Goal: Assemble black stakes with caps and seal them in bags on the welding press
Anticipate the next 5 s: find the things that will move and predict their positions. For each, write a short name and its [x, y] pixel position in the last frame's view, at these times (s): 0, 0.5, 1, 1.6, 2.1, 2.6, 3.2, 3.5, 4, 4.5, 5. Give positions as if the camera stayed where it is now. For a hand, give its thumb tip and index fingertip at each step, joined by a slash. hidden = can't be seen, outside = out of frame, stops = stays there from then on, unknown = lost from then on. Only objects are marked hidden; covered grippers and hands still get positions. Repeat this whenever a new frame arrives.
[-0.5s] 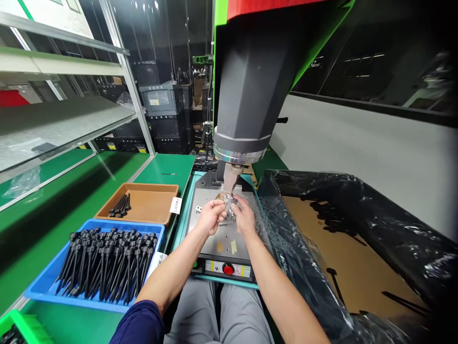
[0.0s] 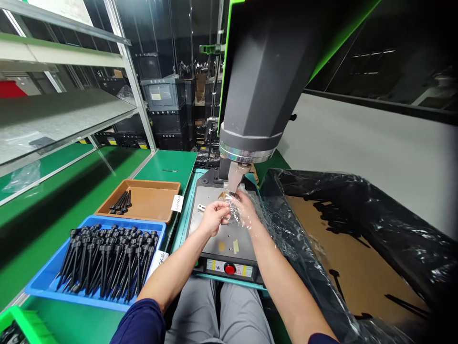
left hand: [233, 208]/[228, 206] [232, 211]/[227, 208] [232, 208]/[226, 206] [230, 206]/[224, 206] [226, 204]/[220, 204] [225, 204]/[220, 204] [211, 213]/[211, 214] [193, 246]/[188, 234] [191, 258]/[187, 242] [192, 259]/[187, 242] [216, 228]/[212, 215]
right hand: [229, 196]/[229, 191] [230, 197]/[231, 191] [239, 201]/[241, 192] [239, 210]/[237, 205] [242, 226]/[239, 223] [243, 232]/[240, 228] [251, 245]/[247, 242] [272, 269]/[282, 259] [268, 273]/[281, 260] [269, 275]/[281, 261] [276, 264]/[276, 253]

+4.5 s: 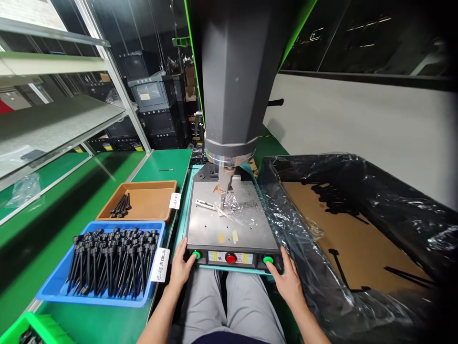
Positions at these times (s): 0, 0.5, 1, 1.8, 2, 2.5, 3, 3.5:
black plastic stake: hidden hidden hidden [226, 192] [229, 195] [234, 274] [237, 254] [146, 272]
left hand: [194, 253]/[188, 238] [213, 221]/[209, 209] [225, 212]/[223, 206] [220, 203]/[220, 202] [218, 200]/[217, 201] [214, 210]/[212, 210] [231, 252]/[230, 244] [164, 260]/[167, 255]
right hand: [270, 261]/[280, 246] [275, 249]/[274, 239] [256, 230]/[253, 223] [224, 188]/[223, 185] [226, 191]/[229, 188] [231, 250]/[231, 243] [229, 252]/[234, 242] [227, 261]/[229, 242]

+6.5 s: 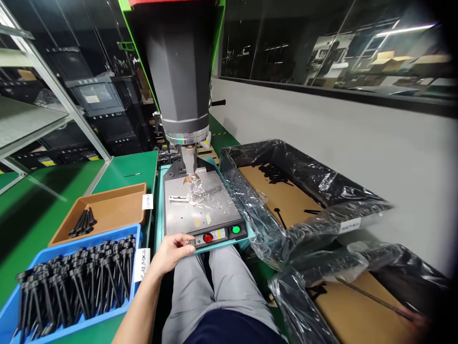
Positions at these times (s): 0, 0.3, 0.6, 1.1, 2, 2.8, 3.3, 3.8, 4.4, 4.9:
black plastic stake: hidden hidden [212, 243] [209, 241] [237, 248] [204, 210] [199, 182] [197, 182] stops
small black cap: [192, 243] [204, 231] [208, 238] [207, 238] [231, 228] hidden hidden hidden hidden hidden
left hand: [195, 248]/[195, 241] [206, 234]/[207, 228] [207, 240]/[209, 232] [206, 239]/[209, 233] [195, 198]/[192, 199] [193, 203]/[189, 200] [191, 196]/[188, 191] [191, 199]/[188, 195] [190, 202]/[186, 198] [187, 204]/[184, 200]

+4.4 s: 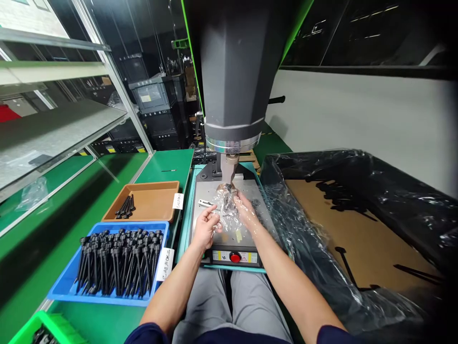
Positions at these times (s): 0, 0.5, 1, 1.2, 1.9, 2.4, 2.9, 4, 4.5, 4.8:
right hand: [234, 196]/[233, 188] [244, 206]/[246, 194] [244, 214]/[246, 201] [244, 215]/[243, 204] [255, 248]/[253, 246] [260, 260]/[258, 257] [254, 270]/[252, 267] [225, 195]/[220, 186] [224, 198]/[218, 186] [222, 199]/[217, 185]

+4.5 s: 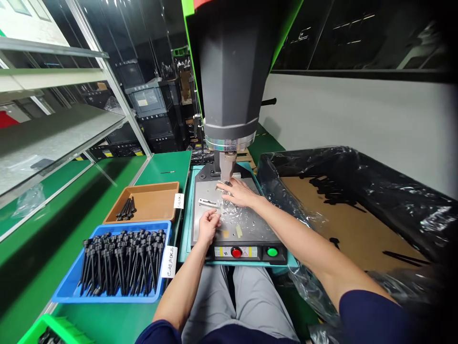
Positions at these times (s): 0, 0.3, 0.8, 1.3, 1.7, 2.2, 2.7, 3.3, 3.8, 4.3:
left hand: [220, 214]/[216, 210] [220, 214]/[216, 211] [218, 216]/[214, 211] [202, 251]/[195, 238] [199, 250]/[194, 238] [200, 242]/[198, 235] [231, 220]/[224, 211] [233, 218]/[228, 211] [231, 210]/[226, 205] [226, 203]/[222, 198]
right hand: [223, 196]/[217, 185] [222, 197]/[216, 184] [249, 235]/[242, 229] [274, 255]/[275, 257] [269, 251]/[274, 259] [259, 268]/[265, 277] [239, 267]/[241, 269] [227, 221]/[225, 211] [225, 188]/[226, 181] [228, 185]/[228, 183]

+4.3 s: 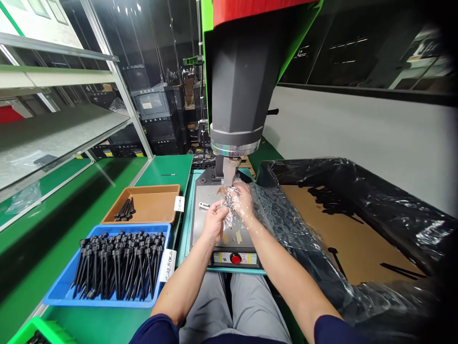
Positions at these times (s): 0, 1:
black plastic stake: [235, 194] [239, 259]
left hand: [229, 208]/[224, 202] [222, 226]/[215, 218]
right hand: [231, 190]/[230, 188] [236, 252]/[235, 245]

